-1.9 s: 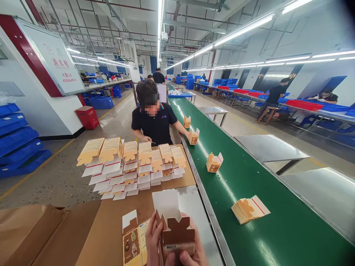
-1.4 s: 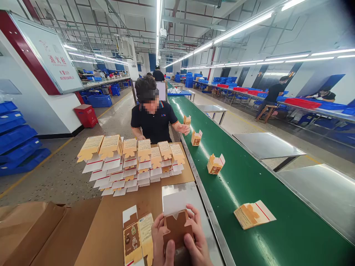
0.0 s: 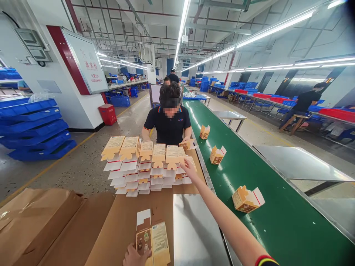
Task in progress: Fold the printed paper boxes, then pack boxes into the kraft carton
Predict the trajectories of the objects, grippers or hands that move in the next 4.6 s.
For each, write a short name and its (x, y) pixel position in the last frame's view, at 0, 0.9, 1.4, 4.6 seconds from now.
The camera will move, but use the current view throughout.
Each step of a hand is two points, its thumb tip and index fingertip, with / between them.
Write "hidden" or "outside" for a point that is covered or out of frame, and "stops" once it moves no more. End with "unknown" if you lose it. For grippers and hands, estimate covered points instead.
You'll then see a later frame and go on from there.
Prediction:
printed brown and yellow paper box: (189, 163) (196, 168) (196, 168) hidden
printed brown and yellow paper box: (152, 242) (186, 241) (187, 247) hidden
left hand: (147, 245)/(138, 244) (186, 265)/(172, 232) (175, 251)/(176, 237) outside
right hand: (182, 163)/(183, 159) (197, 260)/(190, 220) (197, 252)/(191, 234) outside

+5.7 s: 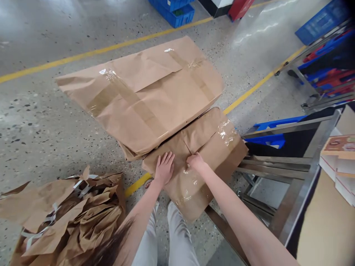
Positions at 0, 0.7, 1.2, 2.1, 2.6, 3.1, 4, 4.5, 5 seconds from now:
smaller kraft paper package wrapping: (197, 161) (198, 158) (201, 159) (201, 157) (205, 157) (204, 156) (220, 162) (225, 169) (242, 165)
left hand: (173, 166)/(175, 157) (173, 166)/(174, 156) (181, 158)/(185, 151) (211, 182)/(205, 177) (208, 190)/(203, 185) (205, 188)/(204, 188) (206, 196)/(206, 190) (210, 200)/(208, 194) (217, 167)/(213, 165)
right hand: (187, 168)/(189, 164) (204, 170)/(204, 166) (191, 164)/(192, 160) (217, 186)/(210, 173) (213, 193)/(212, 189) (200, 196)/(202, 193) (175, 217)/(174, 219) (208, 220)/(209, 228) (222, 197)/(223, 203)

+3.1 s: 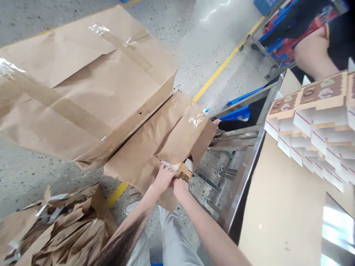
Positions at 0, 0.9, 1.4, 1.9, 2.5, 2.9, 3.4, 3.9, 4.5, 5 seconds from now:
smaller kraft paper package wrapping: (164, 148) (169, 145) (171, 149) (176, 147) (166, 138) (167, 137) (182, 139) (176, 134) (169, 140) (169, 144)
left hand: (175, 178)/(174, 178) (176, 185)/(176, 179) (182, 187)/(180, 182) (181, 154)/(179, 153) (201, 145)/(204, 147) (177, 152)/(177, 151) (198, 122)/(205, 106) (191, 85)/(185, 80) (183, 127)/(181, 124) (180, 128)/(177, 130)
right hand: (172, 186)/(175, 183) (146, 215)/(146, 217) (181, 207)/(181, 214) (186, 183)/(186, 189) (212, 138)/(208, 137) (222, 92)/(216, 89) (204, 136)/(205, 137) (196, 138)/(201, 138) (189, 128)/(188, 131) (183, 120)/(183, 126)

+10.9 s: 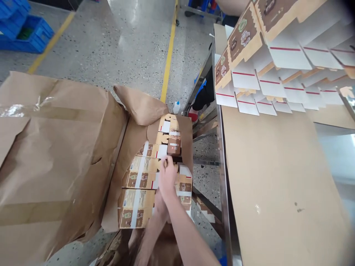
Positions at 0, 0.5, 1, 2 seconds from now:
smaller kraft paper package wrapping: (149, 170) (148, 164) (148, 160) (151, 163)
right hand: (166, 157)/(163, 160) (178, 130)/(183, 122) (177, 122)/(179, 119) (187, 118)/(190, 116)

